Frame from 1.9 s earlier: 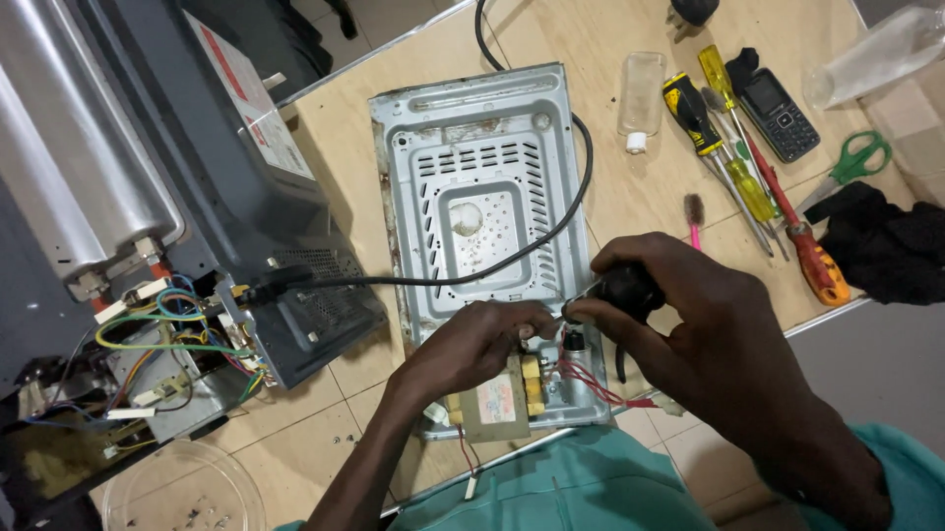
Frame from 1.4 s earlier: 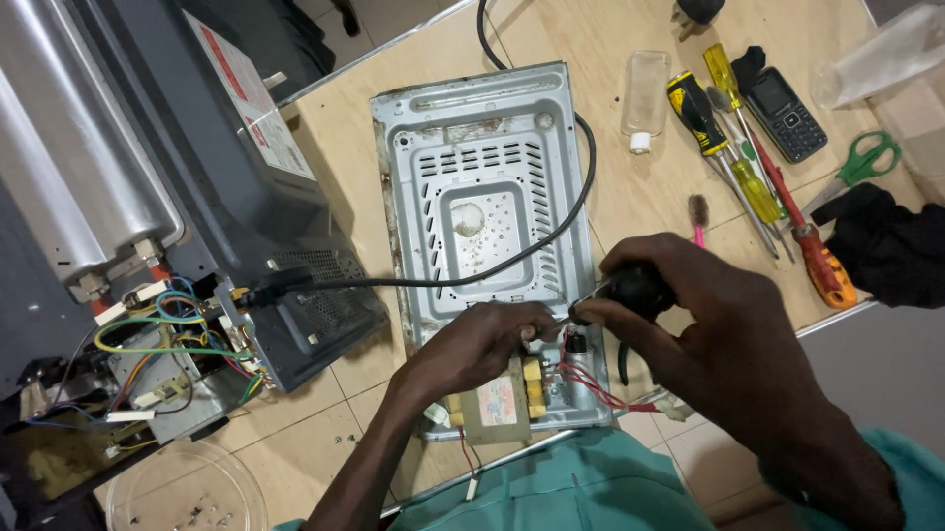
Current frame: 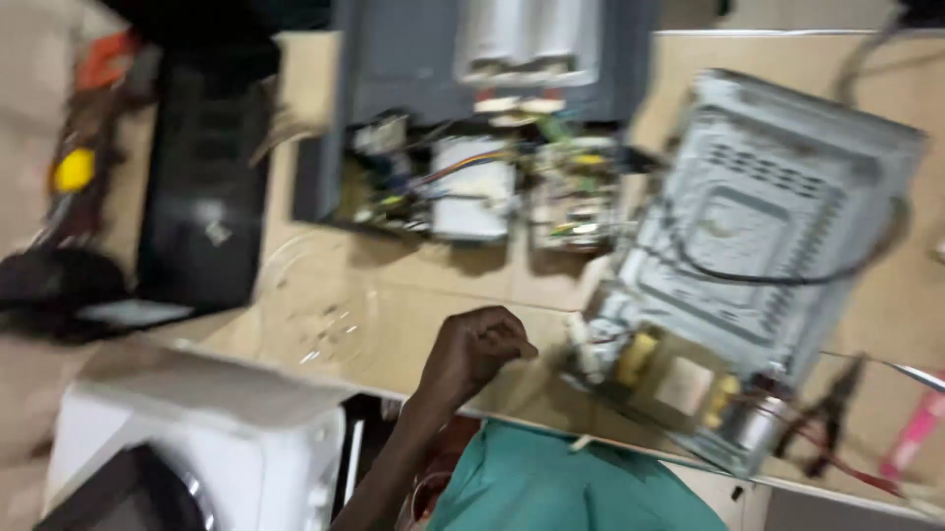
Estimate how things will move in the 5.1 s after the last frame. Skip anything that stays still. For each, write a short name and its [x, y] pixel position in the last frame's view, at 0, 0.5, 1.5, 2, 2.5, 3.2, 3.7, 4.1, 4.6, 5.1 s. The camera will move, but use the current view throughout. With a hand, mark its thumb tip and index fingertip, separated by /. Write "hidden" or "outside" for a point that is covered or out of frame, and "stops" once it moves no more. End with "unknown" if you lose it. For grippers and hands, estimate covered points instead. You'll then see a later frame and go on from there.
black and yellow long-shaft screwdriver: [790, 416] [653, 440] [511, 364] [509, 347] stops
microwave transformer with red leads: [681, 382] [681, 382] [681, 382] [676, 390] [692, 395] [658, 407] [677, 402] [685, 401] [698, 389] [685, 379]
white fuse holder with red wire: [582, 345] [582, 345] [582, 345] hidden hidden [599, 278] [660, 273] [684, 281] stops
left hand: [530, 350]/[523, 338] [427, 336]/[429, 324] [513, 385]/[518, 365] [644, 445]/[725, 348] [664, 448]/[731, 369] [624, 378]/[716, 400] [657, 354]/[722, 415] [665, 359]/[722, 423] [615, 414]/[675, 358] [652, 448]/[652, 336]

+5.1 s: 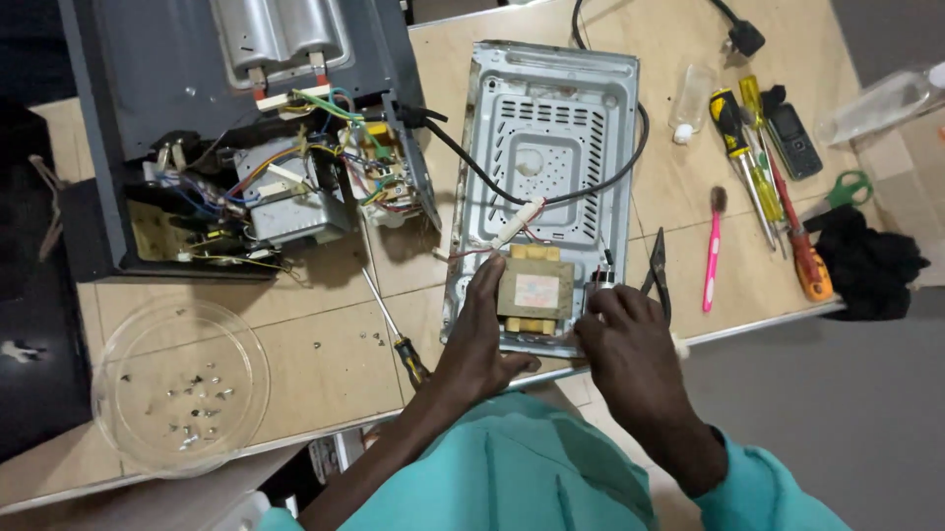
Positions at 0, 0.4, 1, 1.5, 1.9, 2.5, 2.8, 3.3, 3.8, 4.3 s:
microwave transformer with red leads: [536, 291] [530, 288] [531, 285] [534, 278] [546, 288] [549, 281] [546, 280] [537, 288] [535, 281] [561, 285]
white fuse holder with red wire: [517, 224] [517, 224] [517, 224] [523, 217] hidden hidden hidden hidden hidden [555, 238]
left hand: [540, 364]/[500, 267] [542, 324]/[490, 265] [568, 316]/[492, 273] [566, 302]/[494, 263] [561, 333]/[518, 255] [538, 331]/[544, 237] [538, 332]/[545, 241] [530, 341]/[532, 248] [561, 334]/[575, 314] [571, 291]/[580, 282]
right hand: [577, 342]/[583, 332] [554, 348]/[542, 341] [595, 240]/[579, 225] [547, 223]/[529, 229] [581, 246]/[557, 251] [605, 236]/[581, 231] [587, 263]/[577, 244] [576, 271]/[576, 260] [568, 264]/[578, 254] [583, 251]/[601, 246]

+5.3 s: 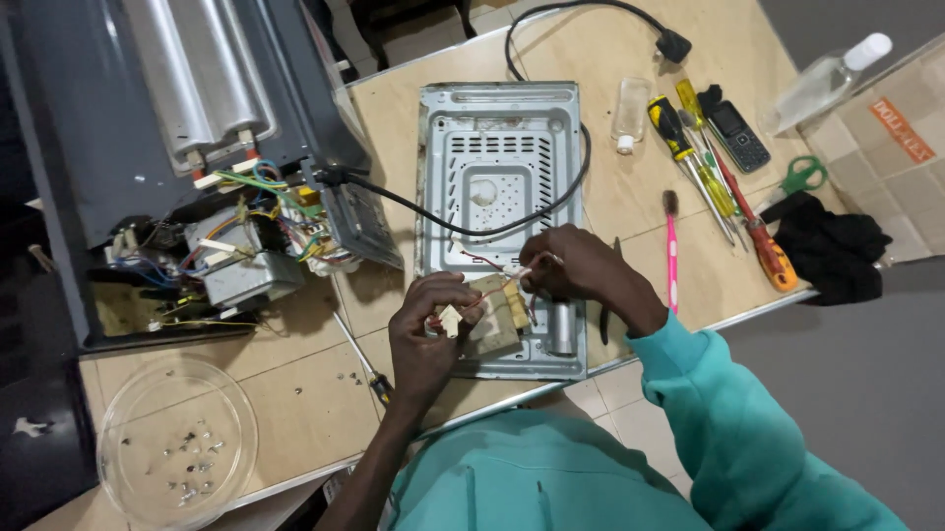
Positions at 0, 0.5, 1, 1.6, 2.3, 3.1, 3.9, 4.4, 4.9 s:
microwave transformer with red leads: [487, 317] [482, 313] [477, 317] [488, 322] [491, 330] stops
white fuse holder with red wire: [527, 268] [541, 277] [560, 291] [574, 313] [575, 315] [574, 322] [572, 326] [575, 337] [567, 328]
left hand: [485, 306]/[474, 301] [490, 329]/[466, 287] [483, 368]/[449, 276] [485, 380]/[476, 282] [491, 384]/[478, 289] [493, 378]/[485, 293] [482, 384]/[453, 290] [418, 373]/[408, 337] [422, 369]/[417, 336]
right hand: [531, 278]/[526, 268] [543, 302]/[553, 284] [550, 297]/[563, 299] [561, 322]/[569, 321] [559, 319]/[564, 318] [566, 331]/[570, 328] [561, 326]/[574, 315] [565, 331]/[574, 315] [524, 344]/[545, 299]

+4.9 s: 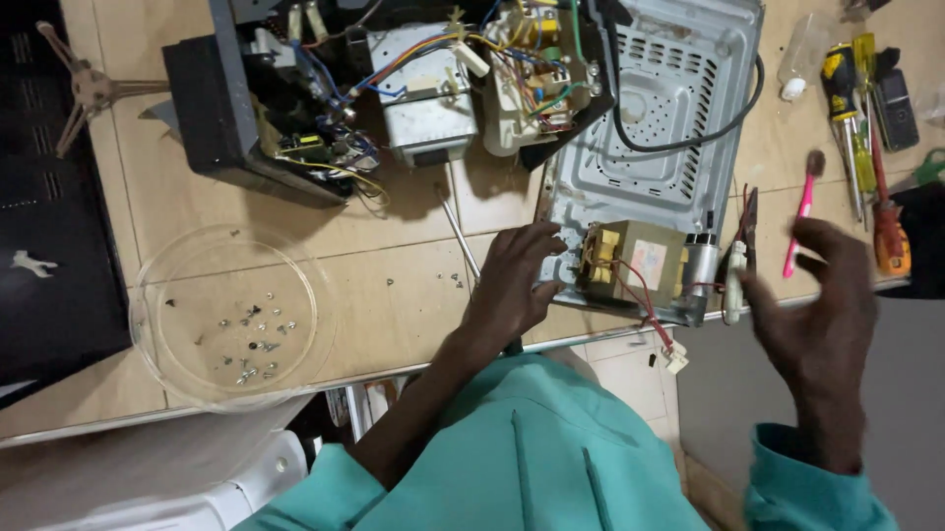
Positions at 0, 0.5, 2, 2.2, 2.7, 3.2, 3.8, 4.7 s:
microwave transformer with red leads: [644, 265] [627, 263] [623, 264] [619, 257] [654, 266] stops
white fuse holder with red wire: [734, 282] [734, 282] [734, 282] [734, 282] [734, 282] [735, 276] [737, 277] [765, 276]
left hand: [559, 286]/[565, 249] [564, 283]/[570, 265] [560, 282]/[582, 231] [577, 269]/[592, 228] [572, 307]/[572, 242] [574, 319]/[569, 253] [656, 328]/[614, 261] [630, 358]/[624, 292]
right hand: [730, 276]/[781, 230] [614, 324]/[631, 219] [608, 290]/[624, 215] [603, 285]/[629, 209] [863, 329]/[888, 301] [735, 313]/[740, 293] [738, 321]/[740, 303] [765, 322]/[764, 315]

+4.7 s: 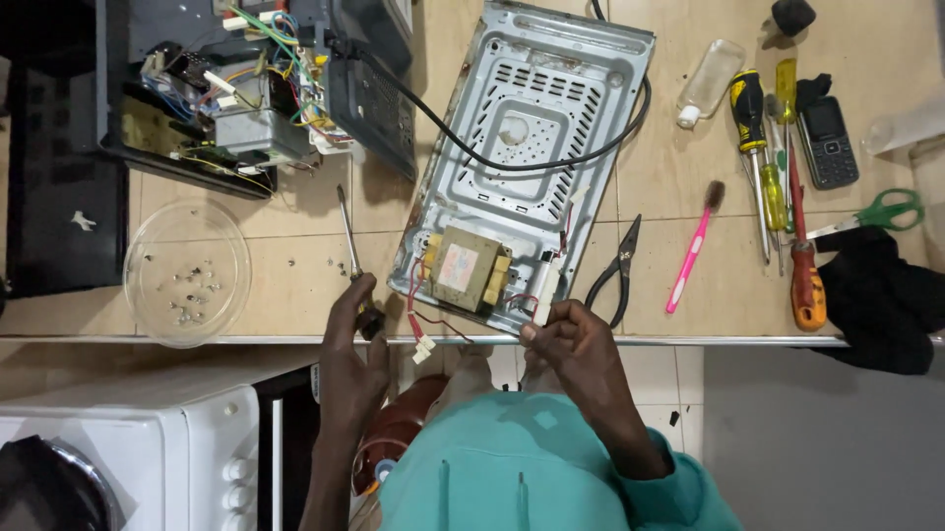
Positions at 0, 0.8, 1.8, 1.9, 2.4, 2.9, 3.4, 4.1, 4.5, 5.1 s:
white fuse holder with red wire: [548, 292] [524, 290] [493, 304] [495, 301] [478, 300] [522, 291] [539, 301] [553, 299] stops
left hand: [374, 339]/[370, 278] [516, 225]/[527, 209] [444, 209]/[476, 222] [436, 206]/[471, 227] [421, 201]/[459, 220] [539, 196]/[563, 200] [499, 328]/[505, 315] [501, 312]/[512, 307] [503, 313]/[508, 309] [530, 320]/[542, 323]
right hand: [521, 332]/[539, 330] [497, 336]/[520, 332] [482, 332]/[505, 324] [489, 330]/[507, 320] [476, 338]/[498, 333] [524, 318]/[537, 273] [538, 291]/[535, 303] [550, 294]/[549, 289] [550, 295]/[539, 285] [552, 295]/[552, 303]

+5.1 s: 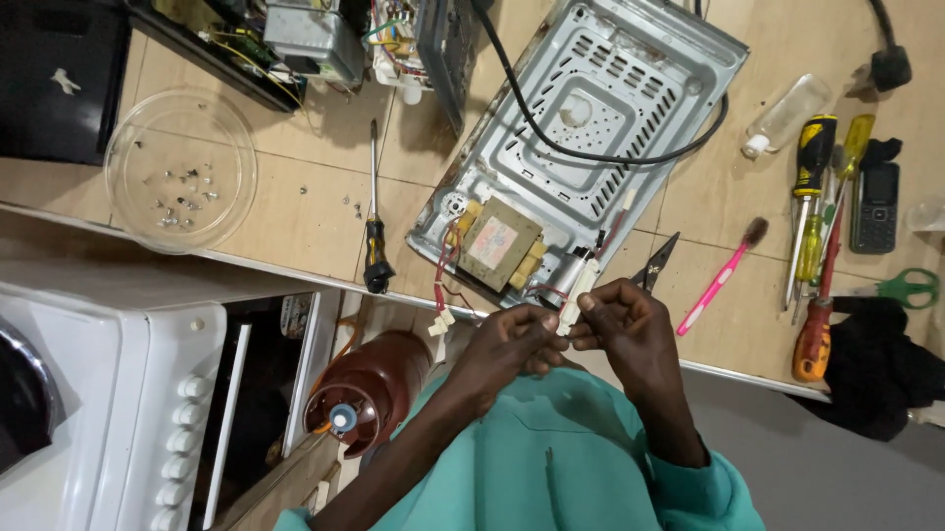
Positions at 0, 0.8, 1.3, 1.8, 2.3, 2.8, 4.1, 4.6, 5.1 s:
white fuse holder with red wire: [577, 296] [585, 293] [585, 293] [584, 293] [585, 295] [588, 295] [590, 294] [593, 292] [604, 295]
left hand: [557, 318]/[563, 321] [564, 322]/[558, 328] [566, 319]/[558, 327] [565, 318]/[559, 326] [554, 325]/[552, 326] [561, 326]/[555, 329] [557, 330]/[553, 333] [588, 283]/[586, 274] [621, 241]/[642, 235]
right hand: [585, 298]/[579, 304] [629, 237]/[640, 208] [619, 256]/[614, 248] [638, 251]/[645, 221] [608, 248]/[610, 217] [618, 250]/[620, 220] [617, 246]/[622, 215] [629, 229]/[617, 227] [629, 232]/[620, 220]

